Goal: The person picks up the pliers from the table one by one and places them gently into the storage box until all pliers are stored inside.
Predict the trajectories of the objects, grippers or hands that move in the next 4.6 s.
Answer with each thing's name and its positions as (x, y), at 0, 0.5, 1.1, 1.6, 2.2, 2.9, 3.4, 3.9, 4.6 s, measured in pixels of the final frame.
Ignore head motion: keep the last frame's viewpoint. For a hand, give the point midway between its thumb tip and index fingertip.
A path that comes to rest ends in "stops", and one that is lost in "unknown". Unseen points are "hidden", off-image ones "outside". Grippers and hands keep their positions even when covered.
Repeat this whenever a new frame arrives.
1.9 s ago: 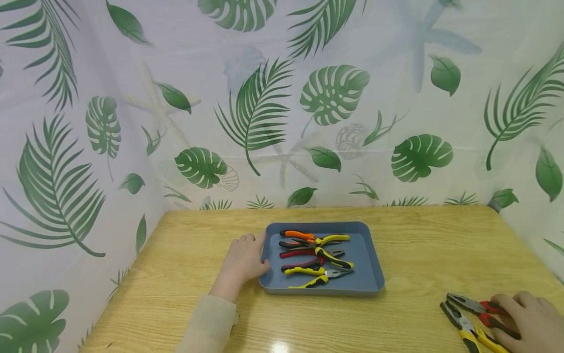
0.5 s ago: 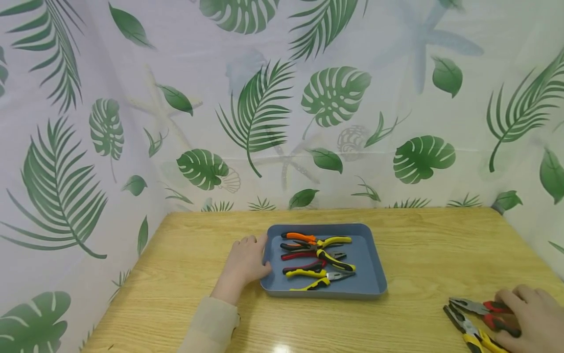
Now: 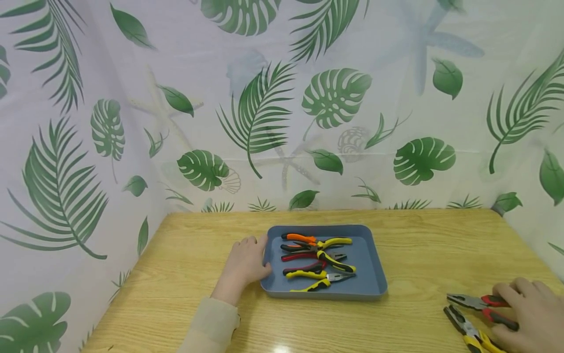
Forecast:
red and black combination pliers: (487, 306) (484, 302) (467, 293) (452, 289) (440, 285) (427, 280) (412, 274) (399, 269) (387, 269)
right hand: (485, 301) (483, 295) (463, 288) (450, 284) (436, 281) (424, 276) (411, 270) (400, 264) (389, 264)

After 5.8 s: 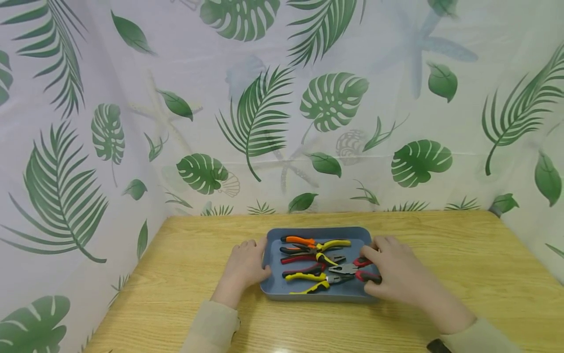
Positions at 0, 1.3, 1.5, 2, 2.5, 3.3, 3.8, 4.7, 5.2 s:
red and black combination pliers: (359, 270) (337, 270) (333, 270) (326, 270) (321, 272) stops
right hand: (365, 263) (345, 262) (343, 263) (338, 262) (332, 264) (329, 264) (330, 263) (336, 262) (343, 264)

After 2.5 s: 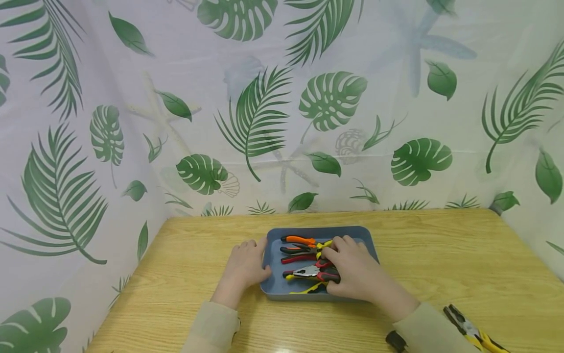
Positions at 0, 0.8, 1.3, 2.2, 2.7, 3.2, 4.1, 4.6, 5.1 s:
right hand: (332, 263) (329, 263) (330, 263) (336, 262) (343, 263) (354, 263) (380, 269) (394, 270) (404, 276)

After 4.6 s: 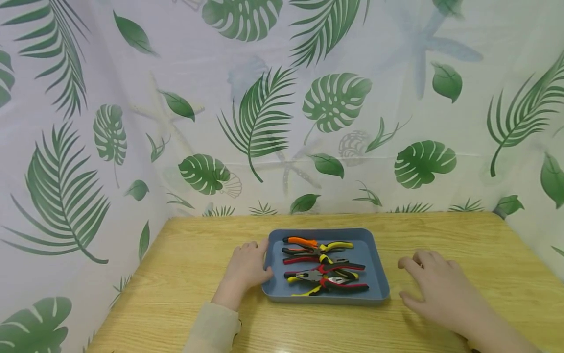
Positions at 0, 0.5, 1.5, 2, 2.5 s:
right hand: (397, 273) (407, 279) (433, 288) (445, 293) (456, 302)

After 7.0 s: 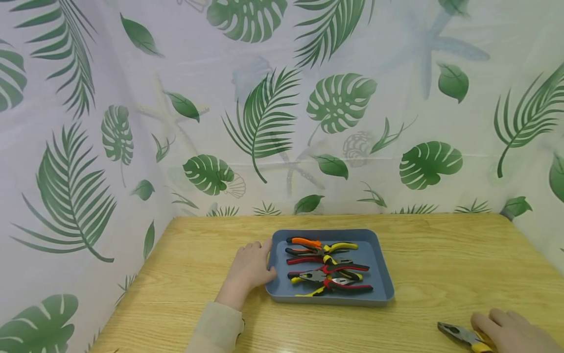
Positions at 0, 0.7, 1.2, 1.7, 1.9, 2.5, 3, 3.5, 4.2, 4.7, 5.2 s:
yellow and black combination pliers: (479, 341) (469, 324) (456, 314) (442, 301) (438, 297) (423, 283) (411, 274) (402, 269) (390, 265) (381, 262) (375, 262)
right hand: (459, 332) (455, 318) (451, 307) (438, 295) (433, 291) (419, 278) (410, 271) (401, 265) (390, 262) (384, 259) (378, 259)

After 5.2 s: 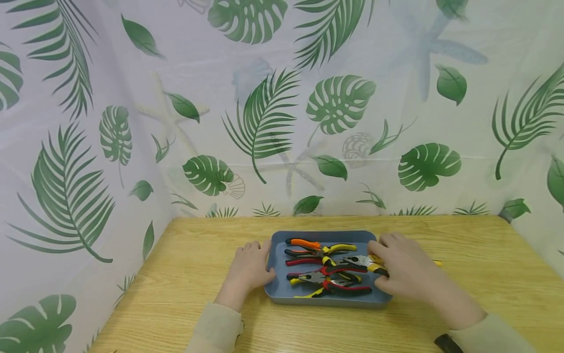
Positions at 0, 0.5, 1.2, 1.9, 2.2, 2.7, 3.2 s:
yellow and black combination pliers: (374, 263) (363, 261) (348, 259) (332, 259) (328, 257) (326, 257) hidden
right hand: (377, 260) (367, 258) (356, 257) (341, 256) (338, 254) (336, 254) unknown

